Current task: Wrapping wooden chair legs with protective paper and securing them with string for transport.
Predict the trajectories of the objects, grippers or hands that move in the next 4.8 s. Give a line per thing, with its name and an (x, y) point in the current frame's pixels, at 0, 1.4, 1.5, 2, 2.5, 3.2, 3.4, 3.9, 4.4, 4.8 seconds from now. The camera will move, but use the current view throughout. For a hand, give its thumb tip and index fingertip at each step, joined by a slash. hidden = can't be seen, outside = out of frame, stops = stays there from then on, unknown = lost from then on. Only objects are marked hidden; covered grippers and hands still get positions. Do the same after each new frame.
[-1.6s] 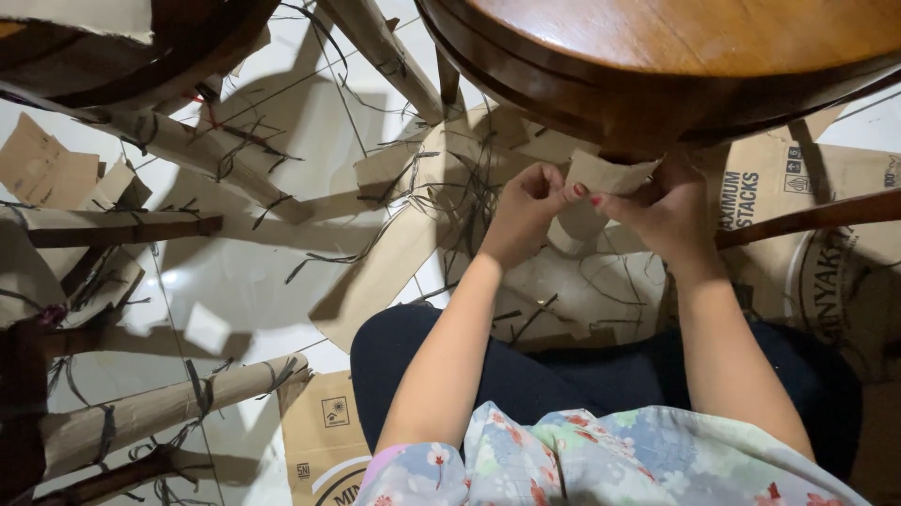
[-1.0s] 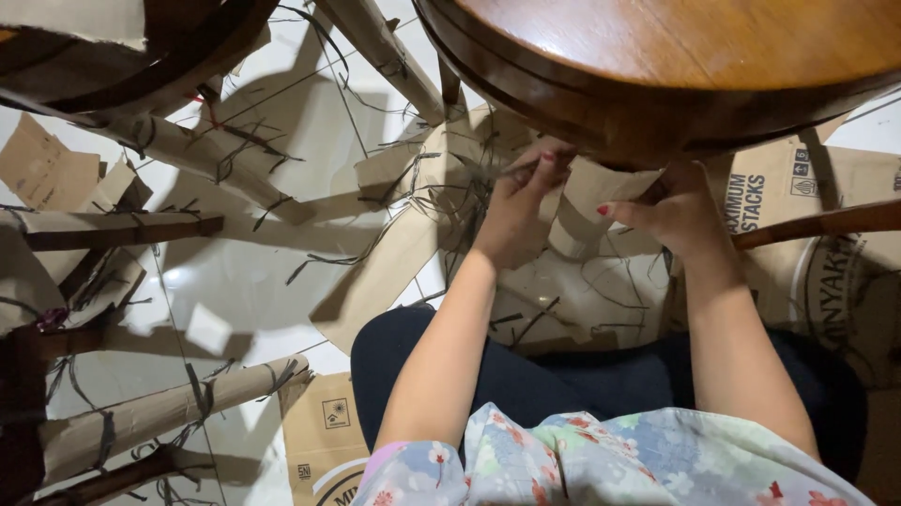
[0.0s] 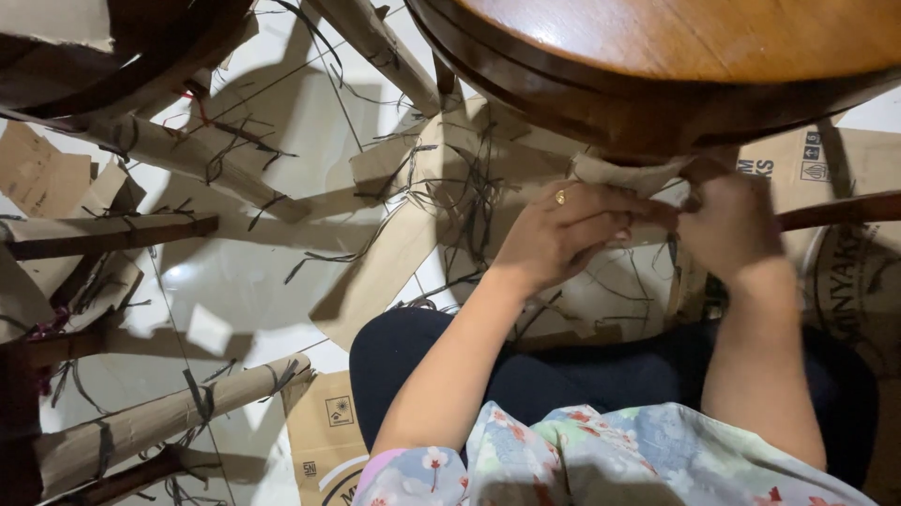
black string piece: (662, 211) (662, 200) (664, 203) (655, 217) (667, 207) (657, 210) (654, 207) (626, 207) stops
left hand: (630, 233)/(637, 220) (641, 224)/(658, 208) (637, 223)/(654, 207) (636, 213)/(665, 198) (644, 218)/(649, 215) (632, 218)/(647, 207) (610, 214)/(628, 204) (579, 206)/(592, 205) (570, 203)/(585, 208) (586, 211)/(599, 221)
right hand: (650, 204)/(670, 186) (678, 264)/(667, 258) (663, 258)/(679, 275) (652, 269)/(657, 265) (682, 223)/(691, 206) (672, 206)/(678, 211) (673, 208)/(684, 212) (645, 213)/(660, 203) (639, 210)/(650, 198) (624, 217)/(656, 193)

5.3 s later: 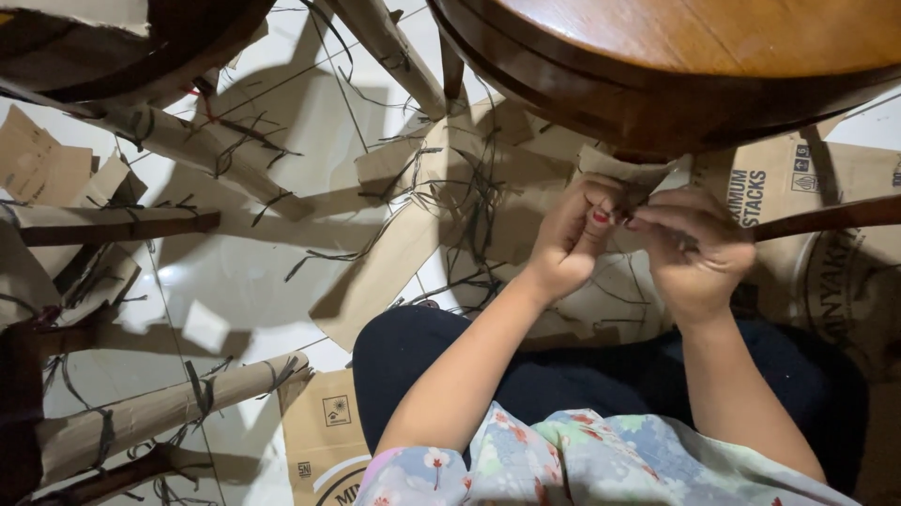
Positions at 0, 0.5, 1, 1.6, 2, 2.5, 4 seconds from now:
black string piece: (624, 216) (620, 204) (632, 202) (640, 201) (643, 198) (645, 204) (618, 184)
left hand: (606, 212)/(618, 222) (588, 213)/(599, 214) (611, 246)/(627, 248) (607, 242)/(630, 244) (606, 230)/(629, 225) (607, 230)/(624, 227) (565, 245)/(574, 230)
right hand: (636, 207)/(638, 218) (642, 208)/(651, 207) (643, 186)/(645, 206) (654, 196)/(639, 207) (637, 208)/(651, 209) (687, 195)/(670, 196) (675, 177)/(656, 191)

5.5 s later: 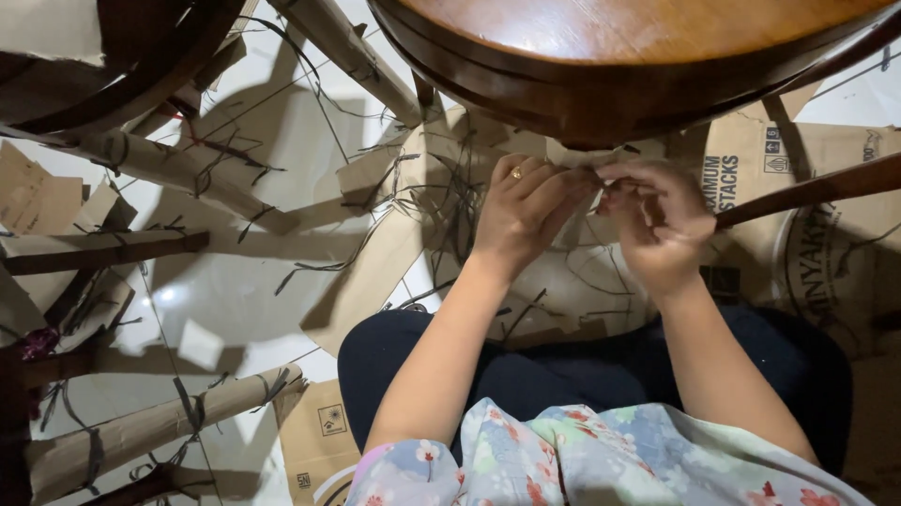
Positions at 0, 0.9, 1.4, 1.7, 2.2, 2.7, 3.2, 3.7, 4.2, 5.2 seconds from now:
black string piece: (598, 180) (596, 176) (596, 170) (596, 169) (582, 177) (577, 182) (583, 186) (574, 173) stops
black string piece: (525, 312) (525, 312) (525, 312) (525, 312) (525, 312) (525, 312) (525, 312) (525, 312) (499, 310) (541, 272)
left hand: (589, 186)/(589, 178) (579, 181)/(580, 171) (576, 181)/(578, 178) (585, 196)/(578, 185) (578, 191)/(558, 177) (565, 193)/(529, 191) (541, 196)/(526, 184) (515, 272)/(520, 241) (503, 273)/(501, 242) (524, 263)/(525, 242)
right hand: (603, 182)/(605, 171) (614, 191)/(584, 182) (615, 195)/(587, 183) (609, 180)/(592, 188) (601, 186)/(592, 189) (608, 184)/(598, 184) (655, 174)/(653, 173) (664, 277)/(659, 267) (510, 337)/(513, 312) (561, 263)/(564, 256)

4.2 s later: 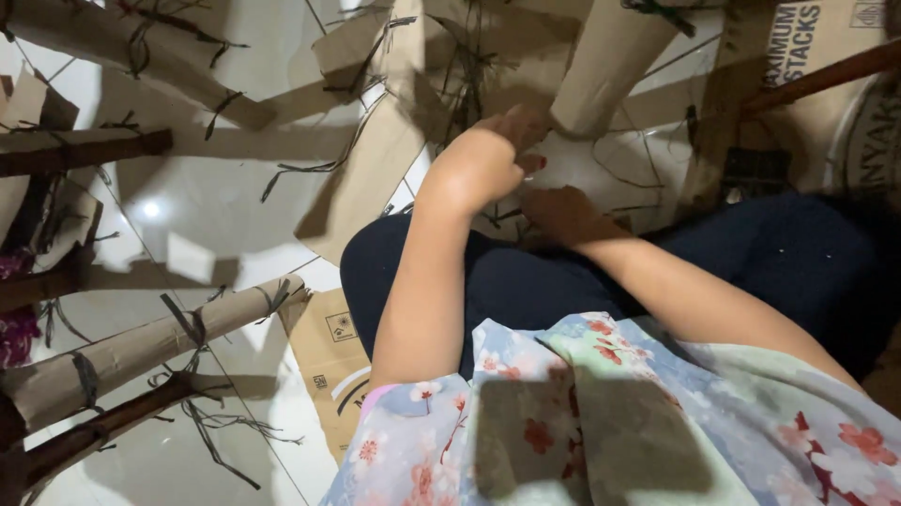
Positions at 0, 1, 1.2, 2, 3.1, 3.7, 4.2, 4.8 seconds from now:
black string piece: (518, 211) (577, 162) (581, 178) (534, 151) (651, 120) (694, 39) (581, 33) (567, 74)
left hand: (530, 165)/(526, 127) (552, 153)/(552, 127) (562, 163)/(559, 134) (486, 150)/(518, 137) (610, 132)/(605, 155) (532, 103)/(517, 109) (578, 42)/(594, 28) (536, 123)/(527, 135)
right hand: (525, 241)/(529, 214) (591, 154)/(594, 145) (608, 187)/(604, 185) (549, 150)/(547, 151) (651, 149)/(654, 140) (788, 46)/(773, 36) (655, 29)/(650, 32) (636, 100)/(655, 109)

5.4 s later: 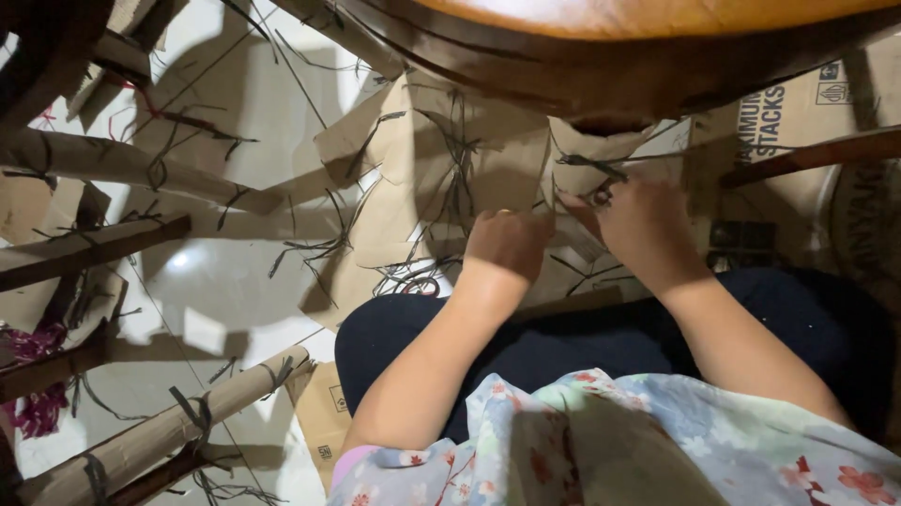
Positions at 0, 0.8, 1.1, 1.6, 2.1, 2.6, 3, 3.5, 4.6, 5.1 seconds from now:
black string piece: (558, 201) (563, 212) (582, 205) (589, 199) (591, 215) (593, 206) (588, 213) (590, 203) (567, 223) (568, 212)
left hand: (531, 237)/(531, 247) (547, 241)/(552, 239) (550, 207)/(565, 185) (576, 196)/(577, 194) (581, 208)/(585, 205) (584, 227)/(587, 225) (568, 212)/(571, 225) (561, 203)/(571, 220) (566, 235)/(553, 210) (555, 228)/(567, 228)
right hand: (585, 198)/(620, 210) (562, 208)/(568, 206) (592, 209)/(603, 232) (587, 202)/(604, 238) (595, 248)/(595, 244) (579, 229)/(590, 217) (584, 228)/(596, 211) (581, 226)/(580, 218) (577, 216)/(573, 217) (585, 210)/(580, 205)

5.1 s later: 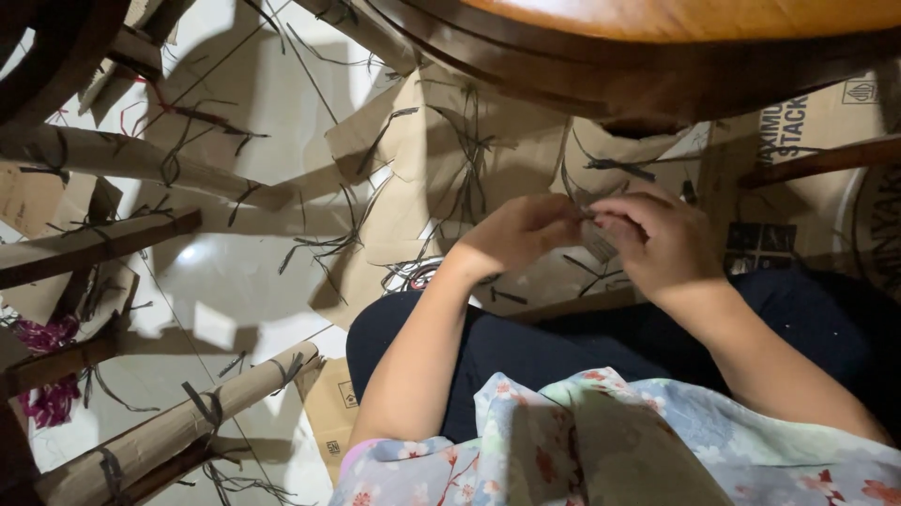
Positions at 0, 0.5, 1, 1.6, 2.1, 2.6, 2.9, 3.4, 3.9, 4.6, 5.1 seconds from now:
black string piece: (586, 214) (603, 222) (576, 217) (591, 187) (626, 176) (631, 186) (629, 194) (619, 206) (628, 192) (619, 189) (597, 194)
left hand: (573, 230)/(585, 229) (569, 215)/(576, 239) (560, 217)/(573, 225) (527, 208)/(538, 212) (593, 229)/(598, 224) (589, 210)/(609, 209) (614, 219)/(627, 202) (621, 213)/(627, 193) (618, 199)/(620, 192) (600, 196)/(604, 194) (593, 191)/(593, 190)
right hand: (603, 212)/(598, 207) (663, 264)/(631, 238) (613, 260)/(582, 256) (634, 189)/(625, 193) (631, 174)/(635, 172) (643, 189)/(643, 194) (648, 218)/(638, 206) (622, 230)/(621, 229) (633, 203)/(641, 190) (633, 194)/(630, 192) (626, 194)/(612, 195)

